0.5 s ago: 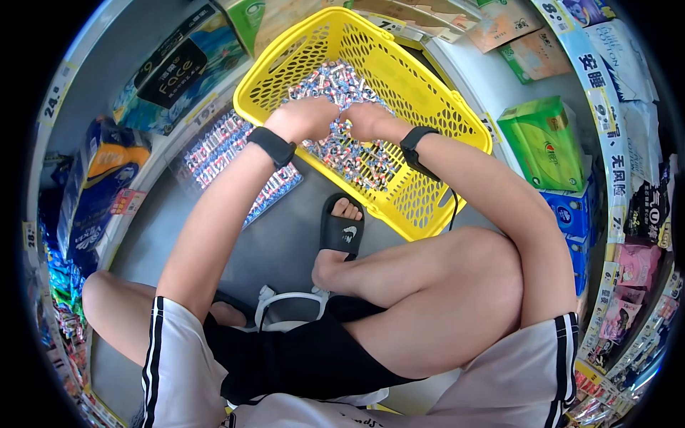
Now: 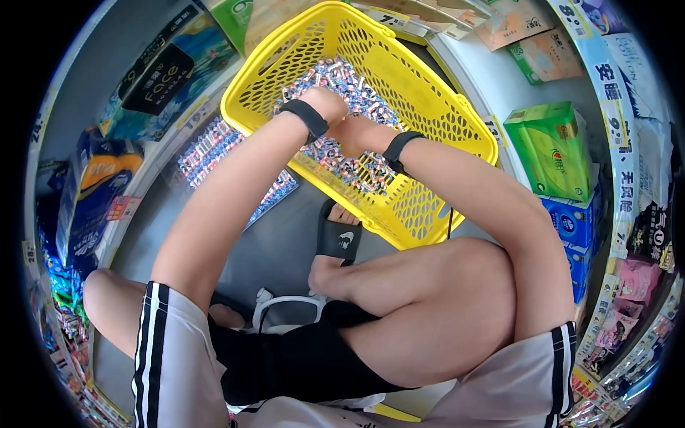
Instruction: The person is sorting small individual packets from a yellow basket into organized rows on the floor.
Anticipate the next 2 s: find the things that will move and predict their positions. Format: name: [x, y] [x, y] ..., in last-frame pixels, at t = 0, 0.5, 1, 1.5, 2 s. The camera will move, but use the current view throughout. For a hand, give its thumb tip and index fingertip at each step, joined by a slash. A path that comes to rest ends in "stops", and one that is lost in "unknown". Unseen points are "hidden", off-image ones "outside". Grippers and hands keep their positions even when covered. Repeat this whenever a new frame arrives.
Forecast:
small bunch of blue, white and red candy packets: hidden hidden hidden [352, 131] [317, 124]
left hand: [325, 119]/[325, 114] [328, 124]/[324, 124] [335, 120]/[329, 120] [333, 124]/[335, 120] [298, 127]/[311, 119]
right hand: [344, 153]/[339, 150] [346, 169]/[341, 165] [348, 170]/[344, 165] [347, 137]/[346, 130] [325, 132]/[319, 127]

